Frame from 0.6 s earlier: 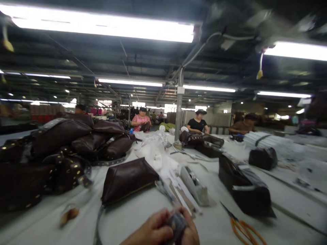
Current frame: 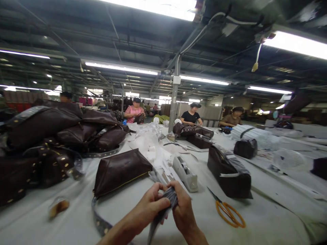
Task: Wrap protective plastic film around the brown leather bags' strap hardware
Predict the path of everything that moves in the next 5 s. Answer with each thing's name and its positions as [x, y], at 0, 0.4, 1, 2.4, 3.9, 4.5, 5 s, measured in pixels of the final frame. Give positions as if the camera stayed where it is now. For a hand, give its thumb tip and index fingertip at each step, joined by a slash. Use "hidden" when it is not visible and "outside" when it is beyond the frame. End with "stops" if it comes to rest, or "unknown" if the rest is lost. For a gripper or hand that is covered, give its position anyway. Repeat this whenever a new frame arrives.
left hand: [172, 200]/[168, 195] [169, 210]/[167, 206] [169, 217]/[170, 214] [153, 196]/[152, 196] [139, 194]/[145, 193] [139, 185]/[137, 193] [133, 188]/[135, 189]
right hand: [169, 196]/[166, 191] [169, 193]/[169, 191] [173, 203]/[169, 200] [154, 188]/[150, 180] [145, 183]/[147, 180] [143, 184]/[136, 179] [137, 183]/[137, 178]

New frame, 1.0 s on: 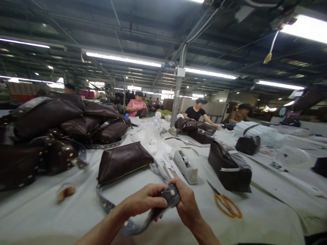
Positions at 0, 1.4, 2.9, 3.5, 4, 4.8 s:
brown leather bag with studded strap: [124, 163] [122, 163] [121, 162] [119, 162] [122, 160] [124, 156]
left hand: [168, 205]/[170, 203] [154, 186]/[153, 186] [140, 184]/[146, 183] [140, 176]/[138, 183] [134, 178]/[136, 179] [132, 175]/[131, 180]
right hand: [173, 193]/[169, 190] [155, 178]/[151, 171] [146, 174]/[147, 171] [144, 175]/[137, 170] [138, 173]/[138, 169] [134, 171]/[133, 168]

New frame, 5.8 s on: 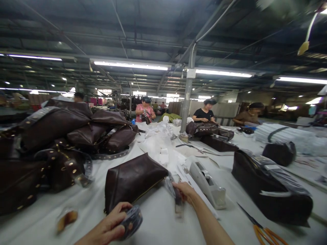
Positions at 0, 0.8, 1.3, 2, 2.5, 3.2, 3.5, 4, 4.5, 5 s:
brown leather bag with studded strap: [133, 180] [134, 199] [133, 209] [127, 208] [124, 206] [129, 207] [130, 205] [130, 202] [128, 197] [127, 194]
left hand: [127, 226]/[133, 232] outside outside outside outside outside outside [146, 233]/[145, 242] [144, 225]/[141, 232] [141, 211]/[136, 220]
right hand: [171, 183]/[177, 188] [164, 208]/[164, 204] [164, 223]/[162, 225] [157, 215]/[160, 219] [152, 222]/[152, 219] [151, 244]/outside [150, 244]/[150, 242] [150, 224]/[152, 225] [147, 219]/[149, 218] [136, 209]/[141, 206]

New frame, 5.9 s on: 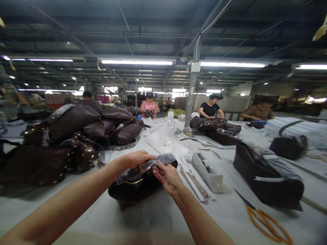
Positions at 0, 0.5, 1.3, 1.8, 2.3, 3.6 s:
brown leather bag with studded strap: [139, 184] [144, 180] stops
brown and white paper strip: hidden [192, 183] [192, 183] [192, 183] [187, 195] [192, 204]
right hand: [156, 160]/[159, 161] [193, 197]/[191, 202] [197, 190]/[197, 189] [204, 185]/[202, 187] [194, 201]/[191, 202] [186, 191]/[189, 203]

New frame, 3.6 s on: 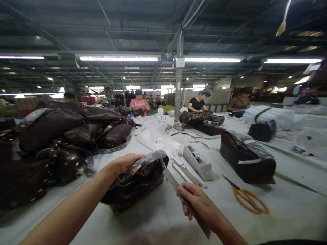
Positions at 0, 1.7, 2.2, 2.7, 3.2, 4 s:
brown and white paper strip: [184, 199] hidden [154, 183] [150, 180] [151, 185] [149, 161]
right hand: [177, 187]/[181, 197] [152, 175]/[150, 171] [143, 156]/[141, 156] [147, 151]/[143, 151] [156, 184]/[147, 185] [150, 164]/[149, 166]

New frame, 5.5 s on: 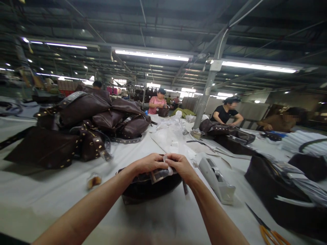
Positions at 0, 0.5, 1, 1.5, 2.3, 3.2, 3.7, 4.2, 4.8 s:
brown and white paper strip: [167, 165] [168, 165] [166, 160] [166, 159] [162, 158] [164, 158] [164, 159] [164, 162] [165, 166]
left hand: [167, 167]/[169, 169] [167, 168]/[169, 171] [167, 165]/[165, 167] [166, 162]/[164, 164] [165, 160]/[165, 162] [165, 164]/[167, 164] [164, 165]/[168, 163] [162, 164]/[164, 165] [161, 164]/[161, 166]
right hand: [164, 160]/[163, 161] [165, 158]/[164, 160] [166, 155]/[164, 154] [166, 152]/[164, 151] [170, 175]/[167, 170] [165, 162]/[168, 164] [164, 158]/[163, 156] [164, 156]/[163, 160] [166, 159]/[162, 161]

